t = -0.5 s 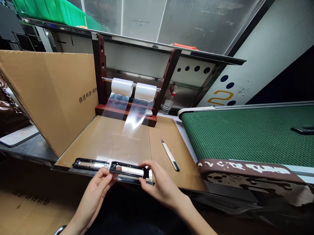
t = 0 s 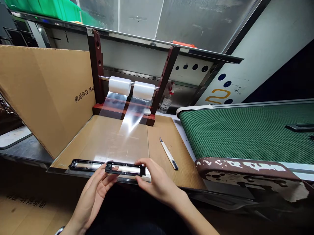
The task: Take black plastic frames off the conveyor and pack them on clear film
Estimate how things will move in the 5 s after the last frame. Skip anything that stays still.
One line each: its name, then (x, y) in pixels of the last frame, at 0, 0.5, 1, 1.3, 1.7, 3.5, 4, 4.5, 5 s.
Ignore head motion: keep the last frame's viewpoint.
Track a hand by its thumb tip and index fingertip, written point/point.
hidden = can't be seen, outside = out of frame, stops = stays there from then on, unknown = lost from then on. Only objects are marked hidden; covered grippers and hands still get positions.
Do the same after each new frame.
black plastic frame: (126, 169) (124, 167) (121, 167) (121, 167) (122, 168) hidden hidden hidden (133, 171)
black plastic frame: outside outside outside outside outside outside outside (224, 111) (158, 112)
clear film strip: (129, 140) (129, 138) (130, 138) (131, 138) (131, 139) (147, 135) stops
left hand: (105, 168)/(109, 163) (99, 172)/(106, 165) (103, 182)/(107, 166) (104, 179)/(109, 164) (117, 170)/(110, 160) unknown
right hand: (140, 176)/(135, 165) (138, 176)/(134, 165) (135, 178)/(131, 166) (132, 181)/(128, 165) (134, 176)/(133, 161) (270, 140)/(272, 136) (296, 125)/(299, 118) (187, 123)/(186, 111) (176, 125)/(172, 112)

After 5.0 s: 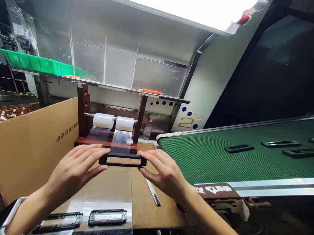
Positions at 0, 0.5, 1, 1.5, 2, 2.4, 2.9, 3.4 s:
black plastic frame: (123, 160) (123, 160) (143, 78) (149, 64) (124, 162) (117, 207) (114, 228) (115, 233)
left hand: (104, 164)/(107, 151) (99, 164)/(106, 151) (105, 67)/(111, 39) (108, 45)/(113, 3) (100, 163)/(109, 150) (87, 212)/(100, 192) outside/(98, 212) outside/(96, 214)
right hand: (142, 164)/(138, 154) (143, 163)/(138, 154) (182, 78)/(188, 55) (206, 53)/(216, 22) (147, 168)/(145, 158) (142, 212)/(137, 199) outside/(138, 217) outside/(142, 219)

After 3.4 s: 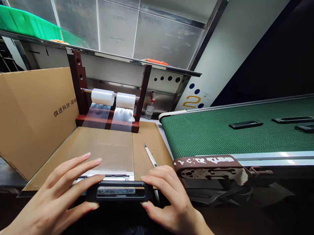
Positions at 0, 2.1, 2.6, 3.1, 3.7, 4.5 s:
black plastic frame: (246, 125) (242, 125) (239, 124) (160, 71) hidden (143, 37)
right hand: (148, 193)/(144, 181) (254, 122)/(257, 119) (236, 119)/(237, 116) (162, 84)/(163, 73) unknown

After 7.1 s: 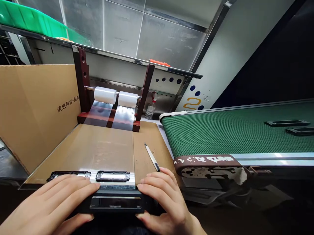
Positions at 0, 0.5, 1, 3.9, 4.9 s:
black plastic frame: (117, 202) (118, 201) (122, 182) (123, 204) (76, 199)
right hand: (140, 206)/(141, 189) (141, 205)/(142, 188) (147, 186)/(145, 175) (139, 215)/(138, 194) (149, 154)/(147, 147)

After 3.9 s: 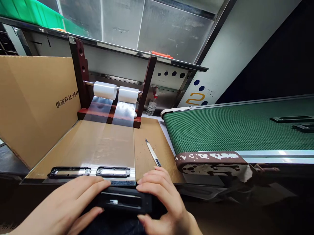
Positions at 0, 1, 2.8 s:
black plastic frame: (123, 200) (76, 194) (59, 218)
white utility knife: (153, 153) (150, 149) (119, 222)
left hand: (100, 207)/(107, 183) (95, 196)/(97, 182) (87, 216)/(87, 196)
right hand: (139, 211)/(138, 191) (150, 150)/(148, 144) outside/(108, 222)

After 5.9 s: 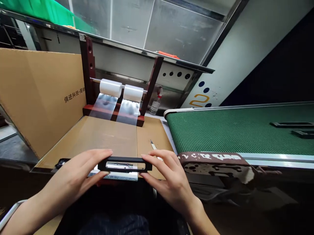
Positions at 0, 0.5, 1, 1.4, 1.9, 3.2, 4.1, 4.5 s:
black plastic frame: (125, 165) (120, 169) (112, 170) (114, 154) (93, 151) (86, 153) stops
white utility knife: (155, 148) (155, 148) (155, 148) (155, 148) (155, 148) (155, 148) (148, 145) hidden
left hand: (104, 174)/(111, 155) (97, 172)/(107, 155) (86, 157)/(100, 158) (63, 128)/(69, 124) (75, 131)/(80, 136) (74, 135)/(79, 129) (61, 155)/(70, 146) (64, 158)/(74, 149)
right hand: (145, 168)/(142, 157) (140, 175)/(140, 161) (127, 170)/(125, 178) (131, 157)/(127, 150) (105, 157)/(104, 149) (105, 151)/(105, 143) (152, 151)/(150, 145) (98, 160)/(91, 156)

